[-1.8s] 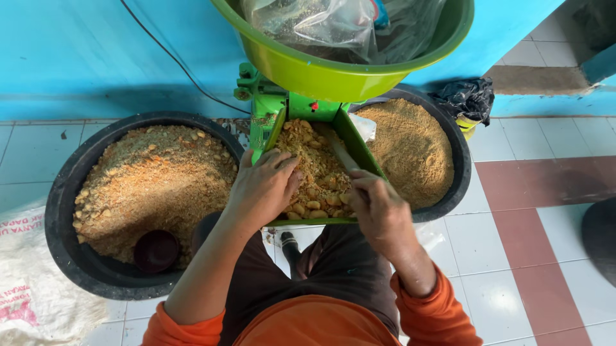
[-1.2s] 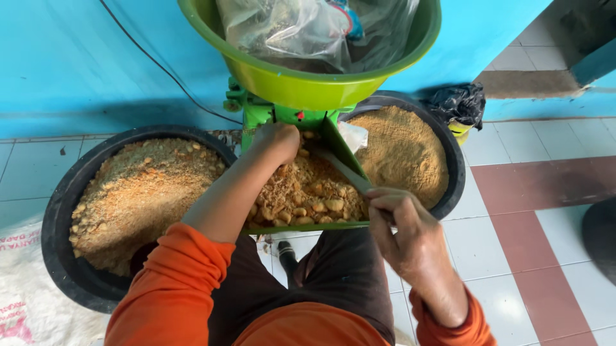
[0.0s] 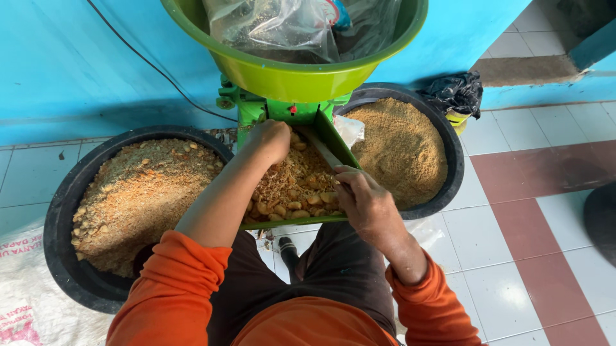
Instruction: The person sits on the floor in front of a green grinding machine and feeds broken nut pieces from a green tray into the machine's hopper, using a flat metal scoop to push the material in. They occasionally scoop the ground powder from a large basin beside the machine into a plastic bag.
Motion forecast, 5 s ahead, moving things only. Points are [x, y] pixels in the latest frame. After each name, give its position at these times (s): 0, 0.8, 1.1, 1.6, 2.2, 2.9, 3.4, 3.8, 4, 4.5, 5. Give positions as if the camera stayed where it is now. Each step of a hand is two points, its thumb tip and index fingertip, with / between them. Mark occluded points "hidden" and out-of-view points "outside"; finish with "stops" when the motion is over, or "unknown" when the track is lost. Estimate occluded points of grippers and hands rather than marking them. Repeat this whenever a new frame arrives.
long flat metal scoop: [327, 155] [334, 162] [325, 156] [371, 176] [324, 150] [370, 179] [318, 151] [381, 167] [407, 187] [337, 166] [318, 159]
left hand: [275, 147]/[277, 148] [279, 151]/[279, 151] [279, 153]/[279, 150] [280, 142]/[293, 135] [275, 163]/[271, 152] [279, 136]/[284, 136] [292, 193]/[290, 175] [318, 188]/[318, 184] [297, 177]/[290, 176] [283, 183]/[283, 166] [281, 183]/[278, 165]
right hand: [335, 188]/[339, 179] [352, 202]/[356, 194] [336, 191]/[338, 179] [405, 200]/[412, 189] [334, 181]/[335, 170] [404, 211]/[407, 198] [326, 179]/[328, 170] [436, 189]/[441, 175] [461, 202]/[463, 183] [364, 196]/[367, 190] [339, 189]/[340, 182]

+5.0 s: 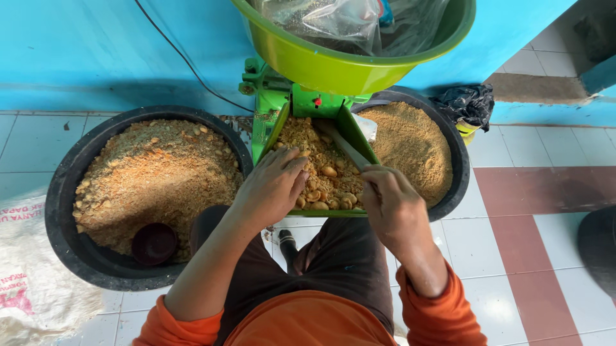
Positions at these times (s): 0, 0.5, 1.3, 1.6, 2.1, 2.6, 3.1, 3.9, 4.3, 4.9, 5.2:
long flat metal scoop: [352, 154] [338, 147] [349, 155] [353, 148] [427, 175] [364, 157] [366, 152] [395, 175] [353, 149] [431, 184] [401, 179]
left hand: [305, 175]/[302, 157] [305, 179]/[304, 164] [307, 182]/[306, 167] [308, 182]/[307, 167] [311, 181]/[309, 166] [308, 182]/[307, 166] [311, 182]/[310, 167] [310, 174]/[306, 153] [308, 174]/[310, 164] [333, 146]/[325, 146] [314, 154]/[310, 143]
right hand: [370, 187]/[372, 179] [348, 176]/[348, 170] [365, 186]/[368, 181] [373, 172]/[375, 165] [468, 191]/[479, 173] [384, 190]/[390, 184] [389, 180]/[393, 171] [424, 202]/[436, 191] [365, 176]/[369, 170] [482, 209]/[494, 193] [433, 210]/[440, 196]

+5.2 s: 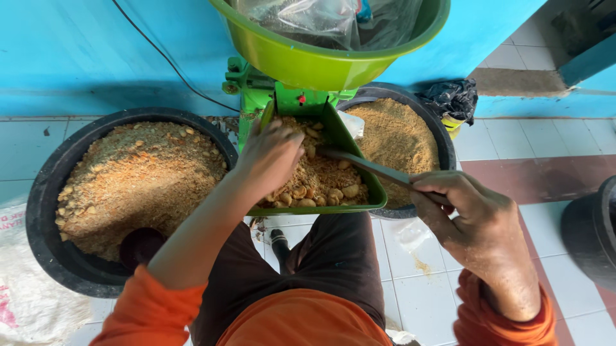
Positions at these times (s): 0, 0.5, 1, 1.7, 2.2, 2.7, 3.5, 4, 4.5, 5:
long flat metal scoop: [383, 171] [332, 142] [379, 157] [350, 162] [340, 155] [344, 155] [331, 156] [333, 146] [434, 186] [357, 161]
left hand: [300, 151]/[295, 140] [287, 165]/[283, 147] [292, 168]/[285, 150] [292, 170]/[286, 152] [291, 170]/[285, 152] [289, 172]/[285, 154] [290, 173]/[286, 155] [289, 175]/[285, 160] stops
right hand: [414, 201]/[421, 187] [344, 171]/[346, 162] [418, 186]/[420, 172] [371, 191]/[376, 187] [362, 189]/[366, 186] [365, 187]/[372, 185] [347, 188]/[351, 183] [343, 174]/[348, 168] [469, 194]/[490, 177] [378, 187]/[390, 184]

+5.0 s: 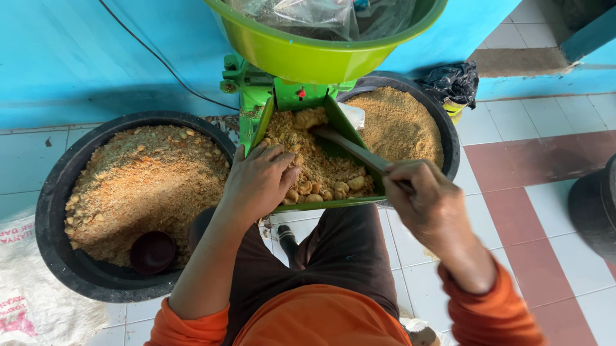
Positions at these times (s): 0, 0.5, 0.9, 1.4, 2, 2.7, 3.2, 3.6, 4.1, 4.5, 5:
long flat metal scoop: [363, 154] [363, 156] [369, 160] [357, 144] [372, 166] [339, 150] [355, 152] [474, 185] [429, 176] [398, 147] [358, 144]
left hand: [296, 171]/[290, 157] [297, 171]/[292, 158] [295, 171]/[290, 158] [295, 173]/[291, 158] [294, 173]/[289, 159] [295, 171]/[290, 161] [298, 174]/[290, 157] [328, 200]/[327, 175] [315, 153]/[304, 149] [300, 168]/[295, 147] [300, 168]/[294, 147]
right hand: [385, 179]/[398, 176] [379, 179]/[396, 179] [386, 174]/[401, 175] [380, 165]/[396, 166] [401, 190]/[418, 189] [355, 187]/[361, 182] [380, 178]/[388, 175] [512, 206]/[526, 188] [464, 193]/[486, 173] [434, 156]/[463, 148] [381, 161]/[400, 160]

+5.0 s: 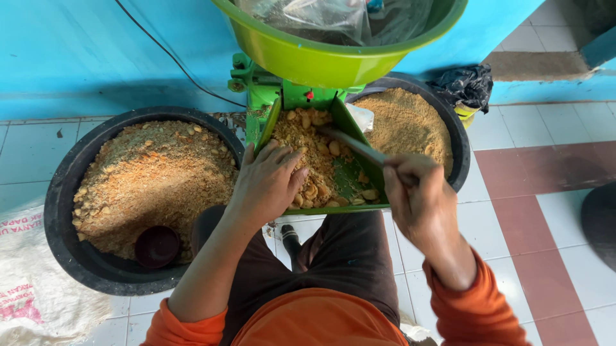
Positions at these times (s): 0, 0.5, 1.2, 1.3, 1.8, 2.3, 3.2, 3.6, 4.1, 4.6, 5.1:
long flat metal scoop: [364, 150] [352, 152] [363, 147] [377, 157] [357, 157] [351, 152] [385, 167] [372, 162] [356, 158] [335, 154] [420, 193]
left hand: [304, 171]/[299, 149] [295, 126]/[297, 126] [299, 124]/[304, 122] [300, 123]/[312, 115] [300, 121]/[310, 113] [298, 127]/[307, 117] [295, 114]/[300, 109] [290, 130]/[292, 121] [292, 156]/[290, 156] [300, 204]/[300, 192] [304, 139]/[299, 141]
right hand: [387, 169]/[408, 169] [375, 180]/[393, 181] [380, 169]/[394, 165] [398, 180]/[418, 177] [374, 186]/[388, 186] [368, 186]/[383, 185] [420, 200]/[436, 195] [394, 190]/[409, 186] [370, 188]/[383, 186] [343, 192]/[350, 186] [464, 221]/[478, 216]

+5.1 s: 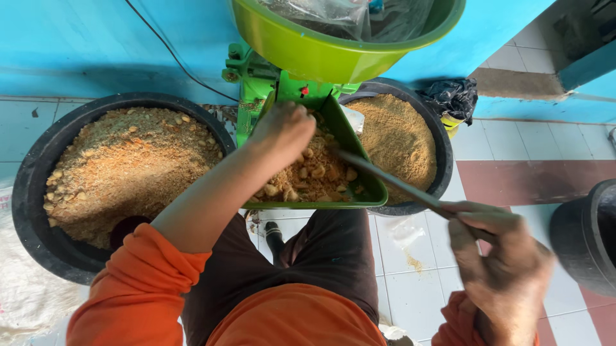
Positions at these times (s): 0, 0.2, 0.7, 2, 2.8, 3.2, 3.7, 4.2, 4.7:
long flat metal scoop: [409, 189] [368, 165] [348, 161] [342, 158] [420, 204] [445, 196] [417, 196] [421, 204] [352, 156]
left hand: [297, 134]/[293, 136] [288, 142]/[285, 143] [293, 161]/[294, 148] [293, 169]/[290, 158] [295, 164]/[295, 169] [268, 194]/[275, 165] [284, 161]/[284, 152] [280, 175]/[288, 168] [292, 170]/[292, 160]
right hand: [448, 218]/[462, 213] [391, 201]/[398, 193] [362, 195]/[374, 194] [353, 192]/[358, 186] [481, 247]/[484, 253] [512, 234]/[524, 239] [475, 231]/[487, 231] [471, 252]/[490, 250] [363, 189]/[374, 185]

